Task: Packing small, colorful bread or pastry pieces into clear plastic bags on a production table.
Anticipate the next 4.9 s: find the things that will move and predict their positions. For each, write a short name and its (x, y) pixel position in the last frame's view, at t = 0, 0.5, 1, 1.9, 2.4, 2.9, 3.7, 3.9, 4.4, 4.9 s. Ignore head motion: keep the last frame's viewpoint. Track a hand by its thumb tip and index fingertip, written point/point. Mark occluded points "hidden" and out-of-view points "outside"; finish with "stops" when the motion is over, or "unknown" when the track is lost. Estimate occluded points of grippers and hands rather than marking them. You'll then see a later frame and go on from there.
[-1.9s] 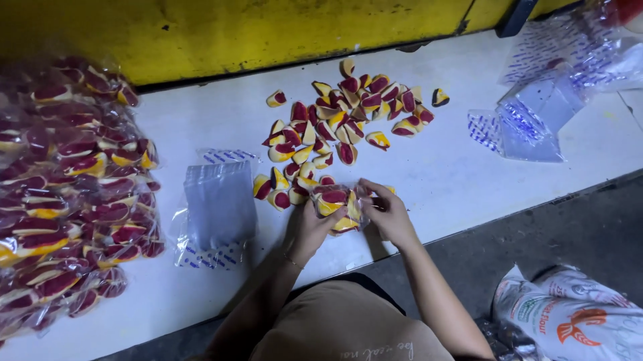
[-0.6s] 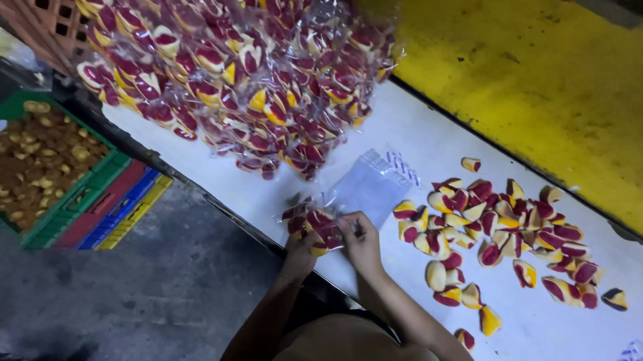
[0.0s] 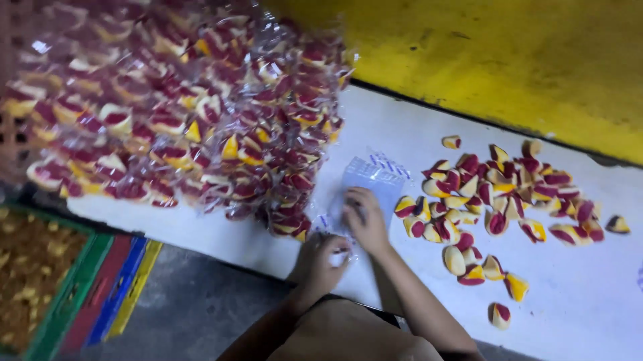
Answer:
clear plastic bag: (354, 209) (380, 221) (440, 269) (444, 293) (423, 277) (480, 279) (517, 331) (513, 334) (510, 338) (451, 293)
small stack of red and yellow pastries: hidden hidden hidden (520, 233) (497, 238) (486, 278) (512, 323) (507, 328) (508, 338) (449, 299)
left hand: (347, 250)/(346, 248) (382, 222)/(376, 219) (431, 250)/(427, 257) (427, 272)/(436, 268) (433, 256)/(433, 248) (492, 257)/(494, 264) (512, 307)/(509, 318) (517, 353)/(521, 331) (513, 340)/(521, 330) (445, 287)/(453, 281)
right hand: (346, 205)/(345, 194) (392, 221)/(393, 206) (489, 268)/(481, 258) (506, 233)/(523, 228) (493, 246)/(505, 229) (476, 284)/(488, 267) (516, 334)/(513, 311) (509, 340)/(506, 320) (522, 349)/(517, 330) (478, 308)/(472, 297)

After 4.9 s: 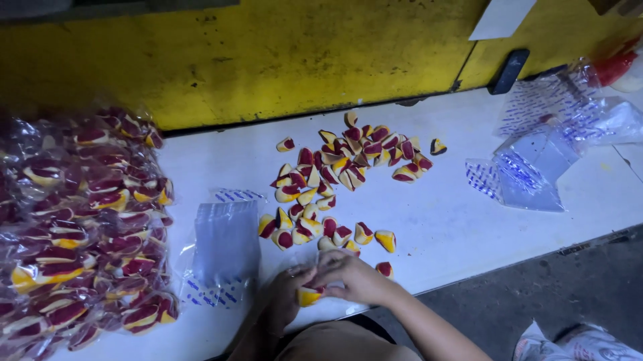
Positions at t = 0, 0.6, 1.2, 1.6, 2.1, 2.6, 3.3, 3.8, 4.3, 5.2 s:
clear plastic bag: (309, 289) (287, 277) (312, 275) (308, 277) (333, 279) (298, 273) (296, 283) (304, 280) (296, 266) (270, 282)
small stack of red and yellow pastries: (309, 295) (281, 288) (309, 287) (310, 290) (331, 292) (297, 284) (295, 304) (306, 297) (299, 279) (271, 298)
red and yellow pastry piece: hidden (366, 197) (374, 201) (380, 187) (335, 257) hidden hidden hidden hidden hidden
red and yellow pastry piece: hidden hidden (403, 202) (385, 189) (340, 263) hidden hidden hidden hidden hidden
red and yellow pastry piece: hidden hidden (404, 174) (404, 174) (404, 174) (404, 174) (400, 175) (356, 201) (370, 196) hidden
red and yellow pastry piece: hidden hidden hidden hidden hidden hidden (332, 202) (332, 202) (332, 202) (350, 195)
left hand: (312, 282)/(319, 271) (279, 264)/(277, 265) (304, 265)/(304, 263) (308, 264)/(305, 269) (334, 263)/(330, 257) (312, 254)/(311, 244) (300, 286)/(288, 266) (302, 270)/(297, 261) (294, 255)/(285, 247) (274, 271)/(264, 260)
right hand: (321, 293)/(316, 286) (363, 195)/(375, 192) (396, 206)/(403, 194) (378, 190)/(380, 186) (345, 265)/(340, 260) (302, 254)/(306, 246) (399, 176)/(398, 169) (363, 201)/(360, 189) (362, 207)/(371, 192) (350, 198)/(350, 194)

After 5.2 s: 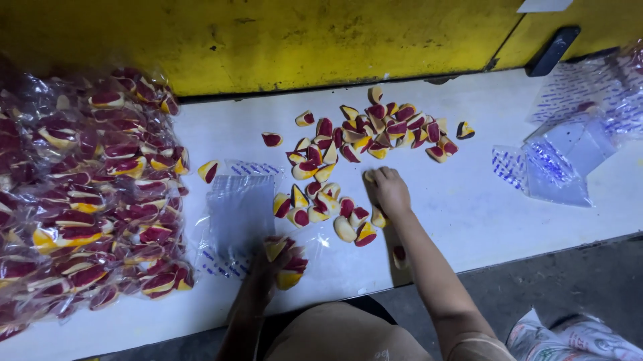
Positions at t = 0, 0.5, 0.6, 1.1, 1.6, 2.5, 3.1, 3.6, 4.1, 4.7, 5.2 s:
clear plastic bag: (288, 261) (313, 267) (319, 268) (317, 274) (292, 273) (292, 264) (333, 246) (364, 237) (236, 242) (105, 182) hidden
clear plastic bag: hidden hidden hidden hidden hidden hidden hidden hidden hidden (237, 229) (304, 268)
small stack of red and yellow pastries: (289, 277) (315, 284) (321, 285) (319, 290) (291, 291) (289, 282) (337, 262) (373, 254) (252, 260) hidden hidden
red and yellow pastry piece: (371, 176) (377, 182) (377, 182) (369, 180) (365, 180) (375, 173) (392, 180) hidden hidden hidden hidden
red and yellow pastry piece: (436, 154) (435, 150) (417, 159) (422, 175) stops
red and yellow pastry piece: hidden hidden hidden (428, 139) (415, 142) (385, 163) (401, 176) hidden hidden hidden hidden
left hand: (294, 251)/(282, 239) (314, 261)/(305, 248) (319, 260)/(312, 246) (317, 264)/(311, 247) (292, 266)/(285, 255) (287, 248)/(288, 240) (332, 236)/(320, 223) (364, 224)/(346, 214) (233, 239)/(232, 225) (246, 232)/(246, 230) (295, 231)/(291, 228)
right hand: (371, 180)/(371, 176) (431, 159)/(436, 147) (422, 159)/(419, 153) (375, 176)/(369, 174) (401, 150)/(406, 145) (384, 168)/(384, 156) (387, 186)/(395, 174) (373, 236)/(370, 218) (274, 235)/(296, 197) (115, 192)/(106, 162) (309, 251)/(307, 250)

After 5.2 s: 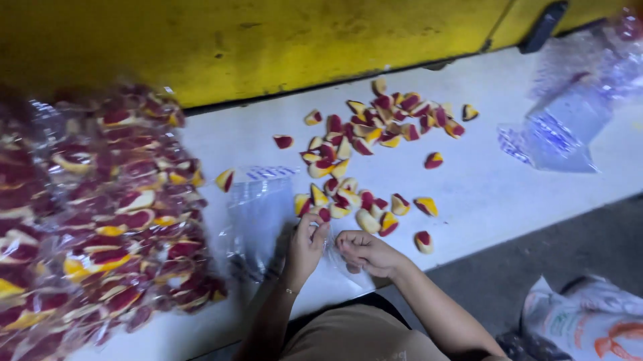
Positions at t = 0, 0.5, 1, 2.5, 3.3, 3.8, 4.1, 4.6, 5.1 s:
clear plastic bag: (340, 263) (382, 246) (370, 260) (414, 243) (348, 253) (330, 259) (324, 235) (332, 232) (341, 238)
small stack of red and yellow pastries: hidden hidden (413, 120) (414, 236) (346, 261) (332, 266) (322, 251) (330, 244) (343, 249)
red and yellow pastry piece: hidden hidden hidden (427, 185) (421, 163) (423, 176) stops
red and yellow pastry piece: hidden hidden hidden (432, 133) (432, 133) (417, 137) (385, 163) (423, 172) (422, 160)
left hand: (326, 228)/(321, 225) (370, 215)/(368, 234) (340, 256)/(352, 250) (417, 218)/(412, 206) (343, 246)/(344, 241) (330, 247)/(329, 258) (325, 251)/(317, 234) (344, 234)/(334, 216) (336, 228)/(336, 233)
right hand: (342, 246)/(340, 245) (410, 213)/(404, 213) (410, 127)/(415, 117) (417, 243)/(415, 241) (395, 168)/(393, 157) (412, 140)/(417, 136) (384, 167)/(389, 155) (414, 176)/(423, 168) (405, 167)/(410, 156)

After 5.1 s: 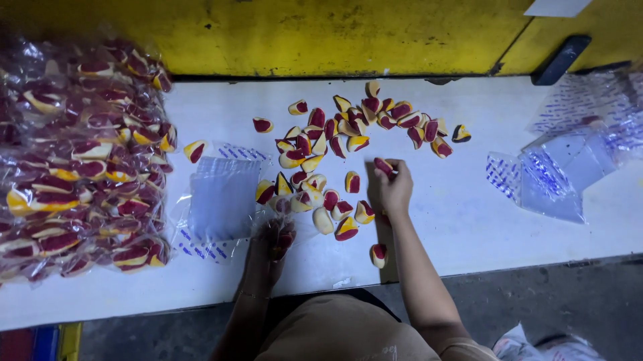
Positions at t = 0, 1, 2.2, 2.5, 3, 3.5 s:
clear plastic bag: (283, 229) (268, 222) (275, 236) (280, 228) (287, 173) (265, 209)
small stack of red and yellow pastries: (282, 241) (268, 240) (278, 252) (285, 247) (284, 173) (266, 225)
red and yellow pastry piece: (384, 167) (264, 208) hidden hidden hidden hidden
red and yellow pastry piece: hidden hidden (333, 169) (341, 173) (357, 192) hidden
left hand: (279, 218)/(280, 222) (277, 216)/(271, 204) (272, 227)/(271, 224) (279, 218)/(276, 213) (306, 171)/(285, 168) (270, 201)/(255, 193)
right hand: (370, 172)/(378, 162) (289, 207)/(287, 194) (328, 184)/(331, 166) (339, 185)/(344, 169) (359, 197)/(358, 190) (338, 202)/(334, 191)

